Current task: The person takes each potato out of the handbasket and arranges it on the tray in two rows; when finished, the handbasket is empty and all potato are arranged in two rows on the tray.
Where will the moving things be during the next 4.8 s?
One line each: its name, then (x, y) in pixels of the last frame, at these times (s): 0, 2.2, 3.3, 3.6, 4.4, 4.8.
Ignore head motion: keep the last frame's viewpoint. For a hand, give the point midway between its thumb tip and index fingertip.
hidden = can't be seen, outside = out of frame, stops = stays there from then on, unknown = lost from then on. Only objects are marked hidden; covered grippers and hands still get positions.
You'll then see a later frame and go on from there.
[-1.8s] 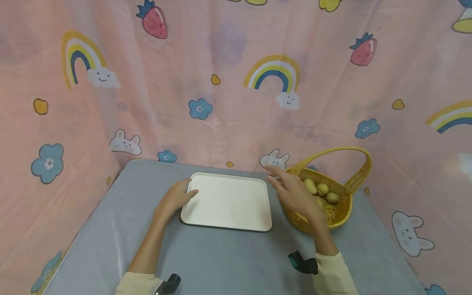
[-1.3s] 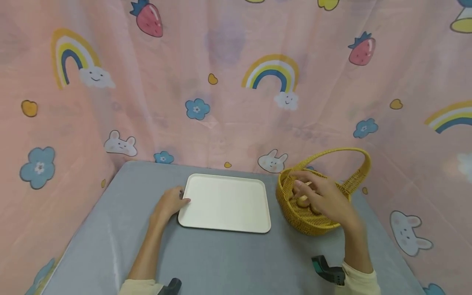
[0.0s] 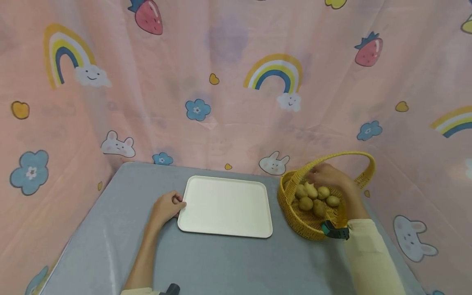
small round yellow potato: hidden hidden (304, 191) (290, 183) (225, 179) (203, 180)
right hand: (310, 176) (299, 191) (303, 186) (291, 180) (228, 179) (210, 177)

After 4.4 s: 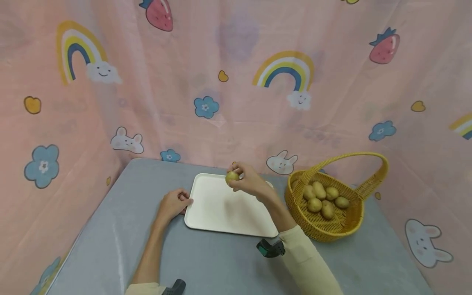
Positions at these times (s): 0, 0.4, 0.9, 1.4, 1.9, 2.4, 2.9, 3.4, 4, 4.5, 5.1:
small round yellow potato: (232, 177) (210, 178) (202, 180) stops
right hand: (236, 178) (217, 175) (210, 176) (211, 176) (213, 176) (215, 175) (219, 169) (227, 161) (254, 165) (284, 164) (325, 173)

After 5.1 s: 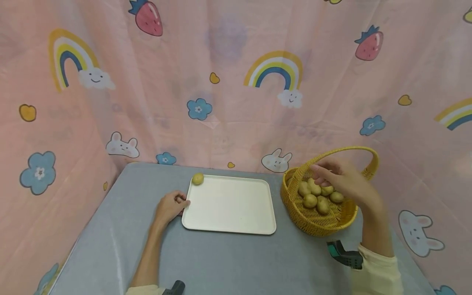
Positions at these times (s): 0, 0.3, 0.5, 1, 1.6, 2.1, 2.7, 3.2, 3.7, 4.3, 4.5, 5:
round yellow potato: (310, 201) (310, 201) (310, 201) (310, 201) (310, 201) (310, 200) (314, 195) (318, 191) (304, 192) (266, 185) (252, 181) (229, 180)
right hand: (317, 168) (320, 172) (320, 173) (315, 186) (314, 195) (312, 195) (313, 195) (316, 191) (299, 190) (266, 183) (253, 182) (232, 181)

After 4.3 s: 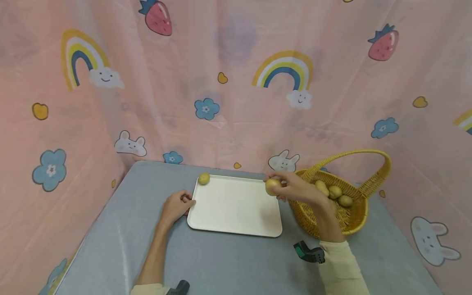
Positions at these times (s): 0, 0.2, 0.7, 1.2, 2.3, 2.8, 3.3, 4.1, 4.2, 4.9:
round yellow potato: (273, 187) (259, 183) (236, 180) (225, 180) stops
right hand: (273, 185) (259, 183) (238, 181) (232, 178) (234, 175) (240, 172) (246, 173) (278, 184) (284, 184) (336, 174)

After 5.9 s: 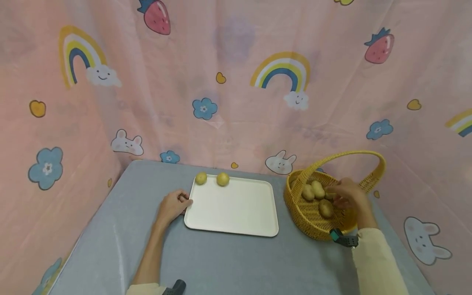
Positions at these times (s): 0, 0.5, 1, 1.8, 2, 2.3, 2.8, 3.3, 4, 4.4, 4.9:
oval brownish potato: (326, 209) (325, 209) (326, 210) (331, 203) (334, 202) (334, 200) (313, 191) (284, 181) (255, 182) (247, 183) (244, 183)
right hand: (334, 192) (333, 201) (331, 203) (331, 195) (332, 191) (329, 188) (309, 178) (283, 175) (257, 177) (253, 178) (249, 179)

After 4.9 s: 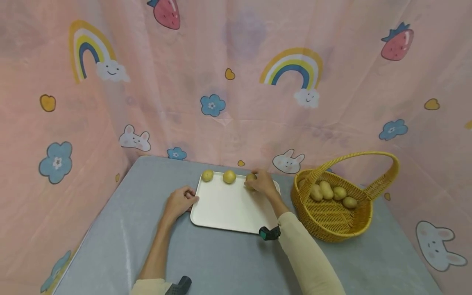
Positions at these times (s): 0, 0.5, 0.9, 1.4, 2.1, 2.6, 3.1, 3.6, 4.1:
right hand: (256, 177) (256, 178) (257, 182) (260, 175) (262, 172) (270, 176) (296, 186) (324, 189) (327, 181)

